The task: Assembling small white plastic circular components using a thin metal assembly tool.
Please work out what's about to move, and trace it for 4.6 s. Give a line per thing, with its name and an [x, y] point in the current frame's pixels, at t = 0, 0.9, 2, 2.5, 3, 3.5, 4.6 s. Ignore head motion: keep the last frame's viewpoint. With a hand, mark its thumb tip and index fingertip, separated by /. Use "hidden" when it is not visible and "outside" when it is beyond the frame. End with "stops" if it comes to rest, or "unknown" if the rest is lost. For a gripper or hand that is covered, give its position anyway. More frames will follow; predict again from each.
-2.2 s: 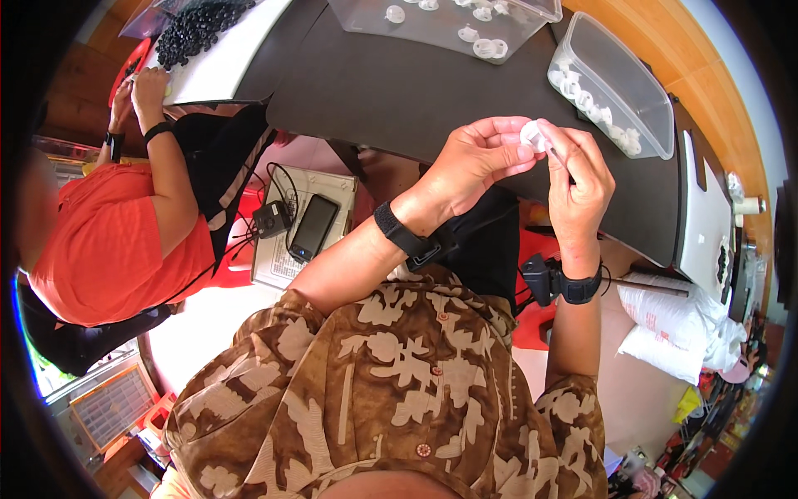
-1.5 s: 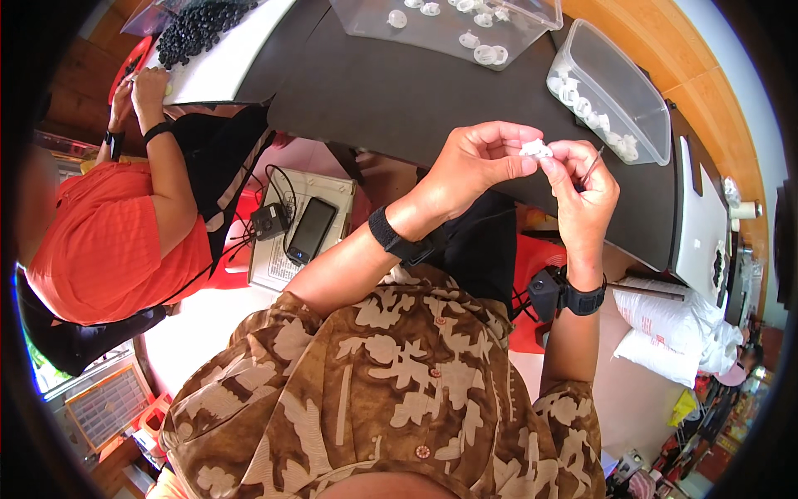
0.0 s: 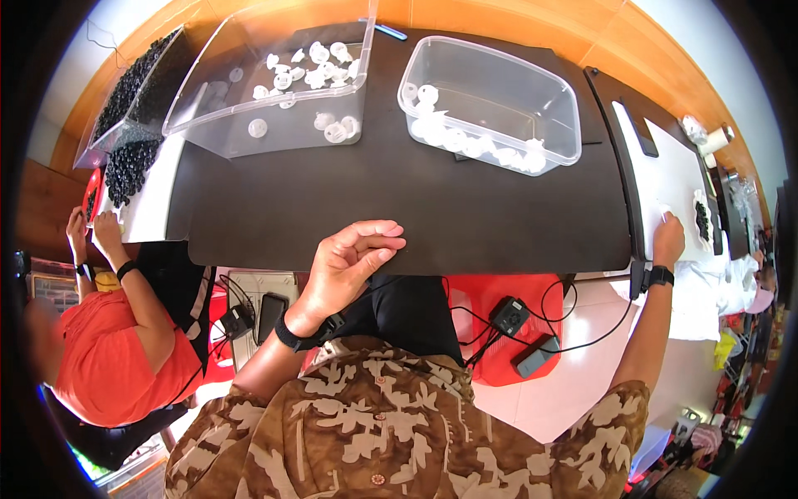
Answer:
white plastic circular component: hidden hidden [552, 112] [566, 122] [394, 235] [378, 241] [404, 252]
thin metal assembly tool: hidden [534, 138] [601, 132] [585, 84] [451, 223] [432, 215] [420, 210]
left hand: [385, 253]/[392, 225] [405, 262]/[418, 241] [408, 265]/[421, 244] [406, 256]/[417, 228] [389, 258]/[390, 216] [378, 257]/[377, 234] [389, 257]/[393, 235]
right hand: [667, 220]/[668, 216] [558, 158]/[548, 156] [556, 115]/[554, 112] [565, 120]/[558, 108] [406, 237]/[408, 228] [390, 247]/[387, 224] [402, 241]/[398, 240]

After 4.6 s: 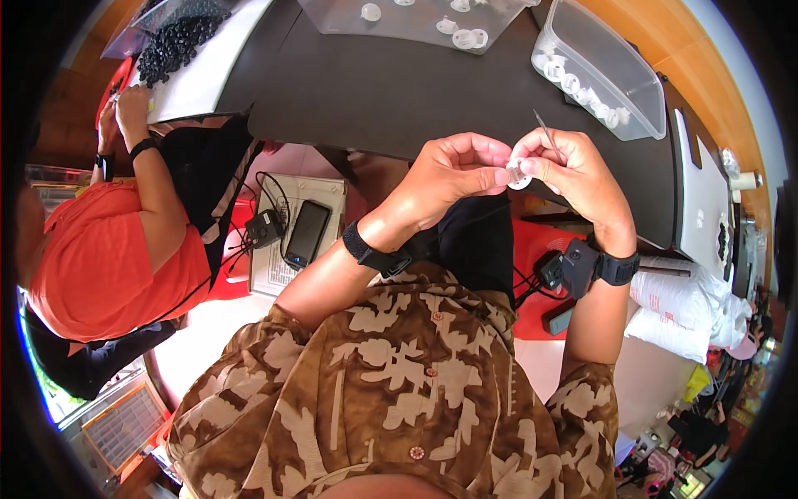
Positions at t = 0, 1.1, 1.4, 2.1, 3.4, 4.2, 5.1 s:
white plastic circular component: [519, 173] [514, 166] [516, 173] [518, 190] [506, 182] [509, 184] [531, 187]
thin metal assembly tool: [549, 136] [561, 142] [562, 146] [563, 157] [569, 206] [553, 246] hidden
left hand: [503, 174]/[506, 155] [495, 167]/[507, 143] [498, 176]/[512, 142] [507, 204]/[522, 173] [495, 197]/[511, 161] [492, 176]/[511, 167] [515, 168]/[527, 184]
right hand: [524, 161]/[517, 159] [523, 156]/[527, 151] [524, 161]/[529, 152] [526, 177]/[532, 172] [509, 200]/[522, 189] [505, 199]/[518, 180] [586, 191]/[604, 168]

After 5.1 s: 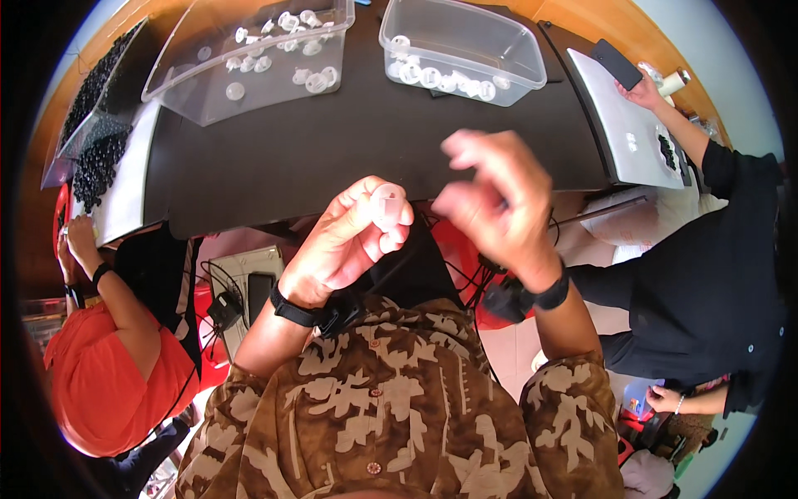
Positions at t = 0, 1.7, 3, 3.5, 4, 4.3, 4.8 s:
white plastic circular component: [388, 206] [342, 216] [387, 177] [390, 177] [391, 175] [389, 173] [378, 169]
thin metal assembly tool: hidden hidden [528, 150] [448, 138] [446, 134] [456, 139] [445, 188]
left hand: [362, 196]/[385, 204] [326, 199]/[346, 200] [360, 169]/[385, 163] [365, 170]/[387, 157] [387, 194]/[386, 166] [388, 191]/[383, 161] [372, 181]/[374, 155]
right hand: [446, 186]/[453, 155] [631, 138]/[624, 115] [452, 165]/[441, 130] [399, 160]/[403, 166] [394, 162]/[400, 168] [395, 161]/[400, 164] [397, 172]/[387, 150]

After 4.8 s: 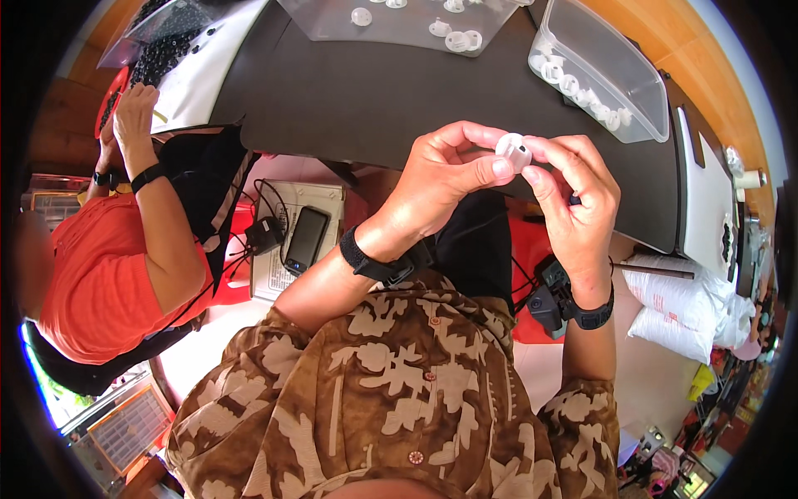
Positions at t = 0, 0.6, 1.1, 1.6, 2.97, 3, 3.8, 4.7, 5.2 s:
white plastic circular component: [512, 152] [511, 152] [514, 159] [520, 171] [527, 172] [526, 172] [508, 154] stops
thin metal assembly tool: [574, 200] [568, 203] [568, 244] [544, 259] [601, 180] [600, 179] [529, 158] [523, 155] [522, 157]
left hand: [503, 162]/[508, 136] [505, 165]/[507, 140] [496, 153]/[508, 145] [503, 167]/[513, 160] [519, 185]/[527, 163] [519, 186]/[526, 164] [504, 165]/[507, 148] stops
right hand: [531, 163]/[532, 139] [525, 167]/[529, 153] [535, 185]/[540, 158] [537, 193]/[530, 178] [543, 166]/[539, 167] [543, 166]/[538, 166] [561, 192]/[538, 156] [567, 181]/[536, 147] [567, 185]/[533, 149]

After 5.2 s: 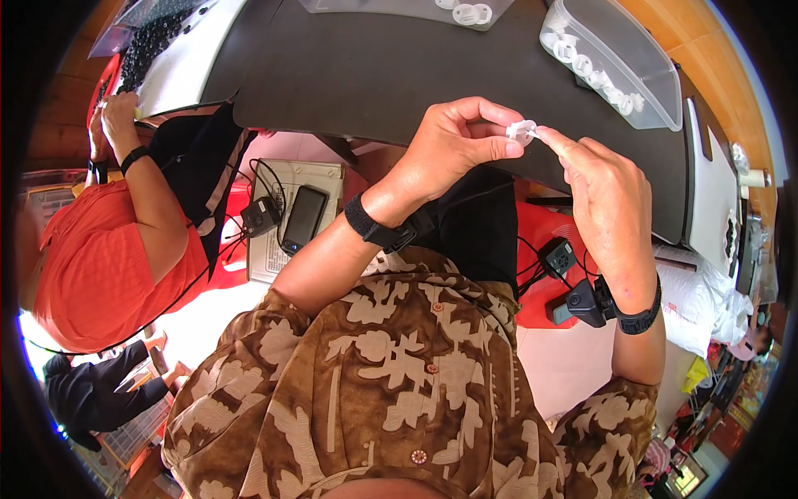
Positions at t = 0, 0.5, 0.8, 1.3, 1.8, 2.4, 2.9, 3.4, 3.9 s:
white plastic circular component: [521, 132] [519, 133] [519, 136] [524, 134] [526, 129] [526, 142] [533, 121] [532, 125] [528, 126]
thin metal assembly tool: [535, 135] [532, 135] [531, 137] [538, 137] [550, 137] [538, 143] [562, 115] [549, 142] [543, 138]
left hand: [515, 147]/[519, 124] [514, 146]/[516, 127] [514, 146]/[516, 130] [517, 143]/[522, 128] [517, 135]/[524, 119] [523, 152]/[527, 134] [525, 128]/[530, 115] [526, 137]/[530, 111] [526, 143]/[527, 115]
right hand: [581, 167]/[547, 127] [568, 169]/[551, 137] [562, 162]/[557, 144] [581, 158]/[557, 136] [589, 157]/[563, 129] [584, 167]/[556, 142] [597, 135]/[580, 119] [577, 161]/[564, 146] [575, 163]/[559, 137]

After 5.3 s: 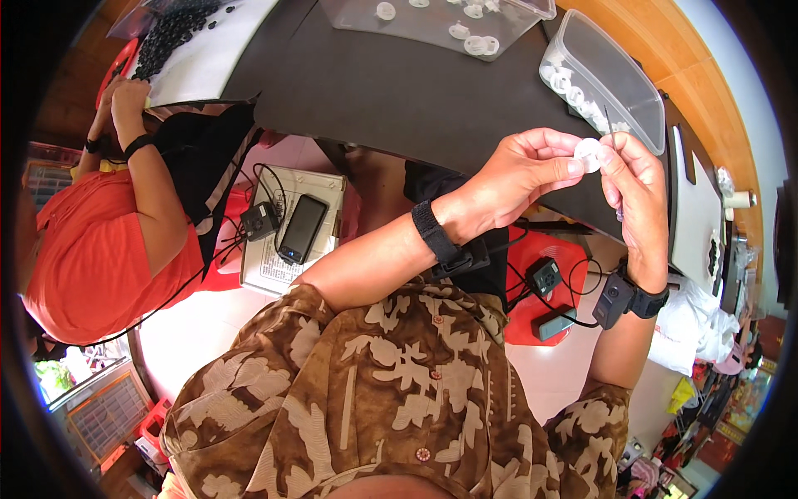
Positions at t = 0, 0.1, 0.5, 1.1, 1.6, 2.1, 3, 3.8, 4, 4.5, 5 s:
white plastic circular component: [590, 155] [589, 155] [575, 149] [530, 125] [534, 124] [535, 124] [535, 133] [536, 130] [537, 131] [538, 132] [536, 138]
thin metal assembly tool: [612, 140] [611, 138] [599, 157] [563, 130] [547, 128] [545, 129] hidden [549, 136] [549, 137] [547, 138] [545, 143]
left hand: [575, 164]/[583, 148] [574, 163]/[582, 146] [563, 153]/[570, 137] [526, 127]/[533, 113] [535, 123]/[537, 115] [535, 124]/[537, 117] [535, 133]/[537, 126] [538, 132]/[537, 125] [536, 133]/[536, 125] [537, 134]/[537, 126] [535, 140]/[536, 133]
right hand: [603, 147]/[596, 153] [602, 146]/[594, 150] [591, 144]/[584, 151] [577, 148]/[570, 138] [573, 150]/[561, 127] [570, 149]/[560, 126] [560, 156]/[559, 146] [574, 163]/[564, 136] [572, 160]/[562, 136] [569, 158]/[560, 139] [566, 154]/[563, 152]

